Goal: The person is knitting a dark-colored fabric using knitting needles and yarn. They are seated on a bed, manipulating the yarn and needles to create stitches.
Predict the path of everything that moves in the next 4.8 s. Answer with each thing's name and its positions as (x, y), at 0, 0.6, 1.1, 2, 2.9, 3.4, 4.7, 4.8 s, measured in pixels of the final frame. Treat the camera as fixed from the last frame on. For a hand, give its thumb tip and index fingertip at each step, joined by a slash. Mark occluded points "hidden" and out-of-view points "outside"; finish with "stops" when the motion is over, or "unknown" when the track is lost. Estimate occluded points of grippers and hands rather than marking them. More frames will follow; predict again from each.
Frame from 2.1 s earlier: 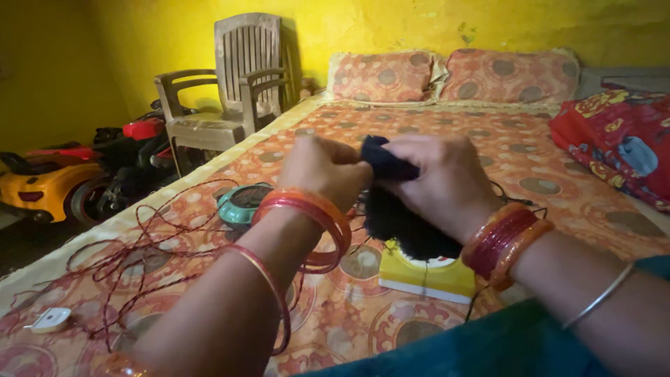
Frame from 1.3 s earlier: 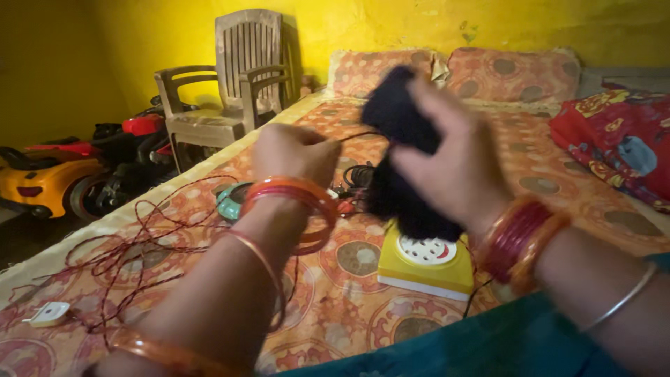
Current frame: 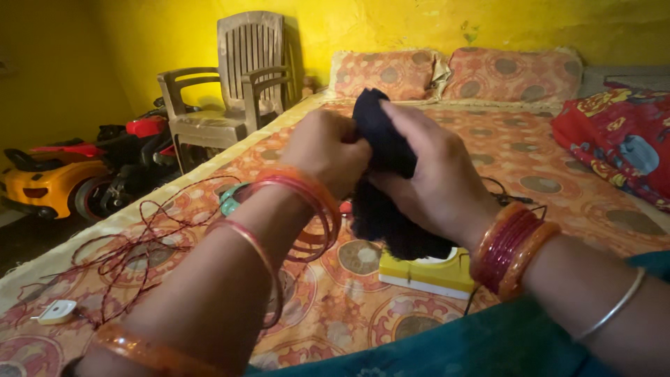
black cloth: (385, 168) (453, 187) (413, 183) (441, 174) (376, 180) (436, 181) (448, 177) (469, 177)
red and black twisted wire with white plug: (141, 251) (378, 142) (383, 150) (385, 152) (138, 254) (380, 136) (371, 122) (366, 120)
left hand: (362, 147)/(363, 155) (348, 136)/(340, 139) (377, 147)/(375, 148) (358, 159)/(350, 165) (354, 154)/(359, 152) (357, 133)/(352, 131) (324, 119)/(325, 117) (310, 116)/(312, 116)
right hand: (375, 172)/(382, 105) (440, 159)/(453, 120) (410, 159)/(406, 135) (450, 145)/(438, 116) (369, 180)/(365, 117) (434, 155)/(422, 123) (462, 152)/(462, 123) (475, 153)/(477, 123)

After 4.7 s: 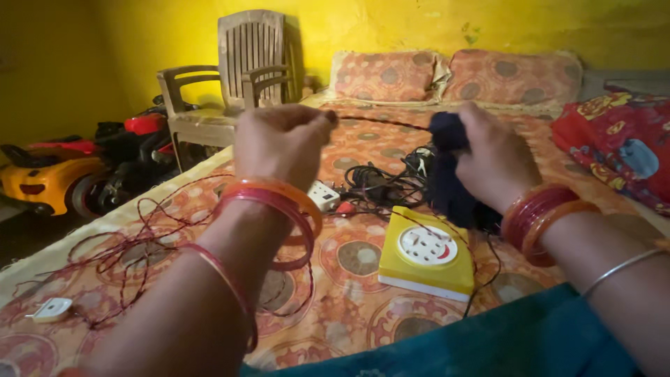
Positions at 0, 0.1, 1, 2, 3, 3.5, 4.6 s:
black cloth: (448, 176) (469, 177) (467, 189) (491, 161) (446, 174) (406, 163) (402, 190)
red and black twisted wire with white plug: (372, 120) (366, 118) (365, 118) (387, 144) (394, 138) (378, 147) (139, 247)
left hand: (325, 117)/(326, 115) (311, 114)/(313, 114) (316, 114)/(317, 114) (337, 164)/(333, 168) (368, 132)/(363, 138) (366, 143)/(361, 148) (379, 144)/(374, 147)
right hand: (462, 151)/(462, 123) (475, 152)/(477, 122) (471, 160)/(459, 128) (503, 138)/(498, 108) (464, 154)/(451, 124) (400, 163)/(415, 104) (409, 169)/(395, 130)

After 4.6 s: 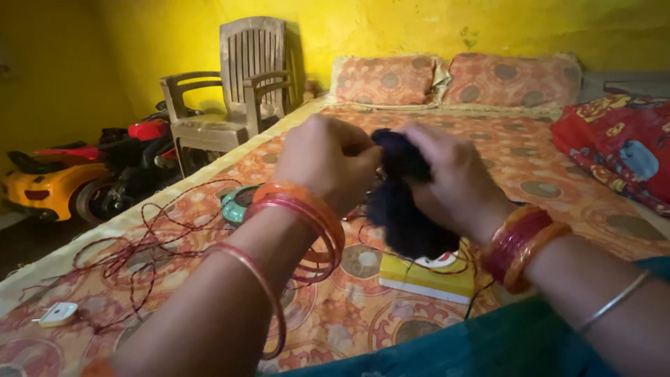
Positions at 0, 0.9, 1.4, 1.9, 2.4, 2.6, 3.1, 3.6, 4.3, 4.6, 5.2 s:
black cloth: (400, 194) (396, 197) (483, 176) (497, 178) (501, 165) (499, 166) (407, 164) (390, 211) (409, 194) (401, 217) (429, 192)
red and black twisted wire with white plug: (141, 251) (140, 253) (387, 158) (260, 259) (312, 270) (292, 262) (340, 144) (138, 254) (373, 168) (133, 252) (361, 141)
left hand: (377, 149)/(372, 152) (366, 155)/(362, 152) (333, 170)/(330, 173) (296, 179)/(285, 173) (297, 272)/(295, 248) (281, 269)/(286, 247) (324, 126)/(333, 117) (372, 157)/(366, 151) (363, 159)/(356, 160) (368, 158)/(359, 156) (334, 119)/(338, 121)
right hand: (407, 173)/(392, 135) (399, 173)/(386, 143) (493, 145)/(496, 116) (506, 150)/(518, 118) (507, 142)/(539, 117) (506, 142)/(538, 114) (404, 166)/(421, 98) (371, 191)/(376, 141) (397, 189)/(397, 129) (376, 191)/(382, 161) (418, 177)/(422, 130)

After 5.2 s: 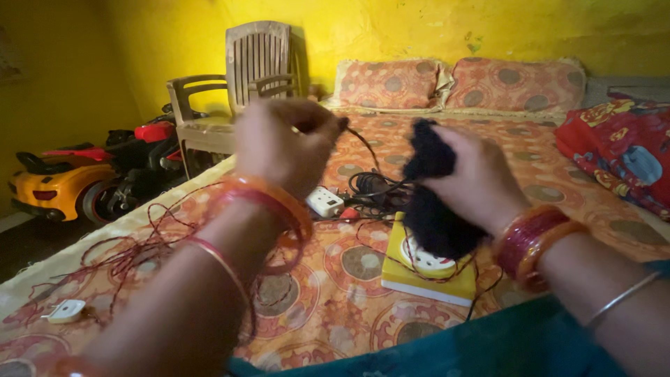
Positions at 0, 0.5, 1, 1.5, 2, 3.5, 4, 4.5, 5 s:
black cloth: (431, 194) (443, 205) (413, 195) (414, 215) (498, 177) (457, 180) (409, 204) (415, 202) (435, 207)
red and black twisted wire with white plug: (364, 143) (389, 130) (374, 139) (145, 253) (383, 159) (378, 153) (378, 166) (360, 170) (380, 165)
left hand: (338, 122)/(342, 124) (360, 109)/(359, 112) (371, 137)/(363, 139) (389, 144)/(380, 141) (328, 177)/(324, 181) (339, 152)/(331, 151) (369, 161)/(366, 161) (336, 169)/(333, 168) (350, 161)/(342, 162)
right hand: (420, 180)/(424, 133) (430, 171)/(432, 156) (397, 185)/(391, 133) (392, 184)/(379, 157) (488, 144)/(495, 117) (466, 161)/(456, 115) (424, 181)/(398, 163) (417, 186)/(397, 141) (441, 182)/(420, 158)

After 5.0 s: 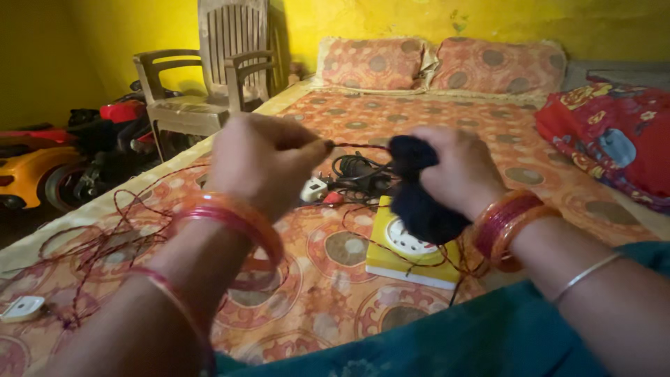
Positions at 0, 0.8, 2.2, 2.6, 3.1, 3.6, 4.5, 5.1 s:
black cloth: (417, 191) (406, 187) (366, 205) (431, 194) (361, 204) (448, 170) (402, 161) (377, 190)
red and black twisted wire with white plug: (360, 147) (363, 146) (112, 245) (379, 142) (117, 246) (352, 157) (370, 111) (92, 236)
left hand: (326, 142)/(319, 143) (339, 144)/(339, 142) (342, 140)/(340, 136) (341, 143)/(339, 143) (346, 149)/(343, 144) (303, 181)/(297, 193) (354, 103)/(344, 109) (350, 118)/(340, 119)
right hand: (423, 165)/(402, 140) (409, 158)/(398, 141) (370, 184)/(359, 131) (442, 167)/(428, 145) (366, 185)/(356, 138) (463, 134)/(462, 113) (414, 138)/(404, 103) (376, 167)/(355, 114)

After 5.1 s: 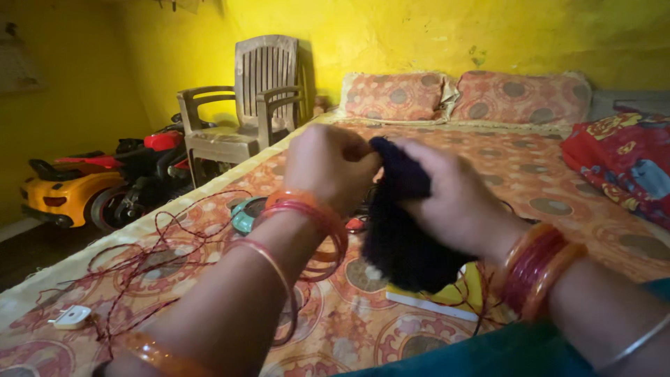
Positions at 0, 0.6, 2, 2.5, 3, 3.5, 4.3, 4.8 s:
black cloth: (403, 220) (483, 212) (405, 201) (487, 168) (410, 219) (487, 175) (473, 185) (473, 190)
red and black twisted wire with white plug: (152, 257) (388, 172) (371, 191) (333, 142) (160, 258) (348, 188) (314, 132) (328, 155)
left hand: (378, 154)/(368, 154) (356, 180)/(347, 176) (347, 184)/(346, 186) (228, 104)/(231, 111) (383, 185)/(375, 190) (248, 252)/(236, 248) (199, 137)/(192, 139) (231, 169)/(235, 172)
right hand: (402, 199)/(382, 150) (490, 183)/(474, 155) (425, 192)/(416, 132) (492, 151)/(506, 117) (426, 200)/(399, 162) (508, 152)/(507, 132) (499, 157)/(493, 130) (495, 163)/(492, 140)

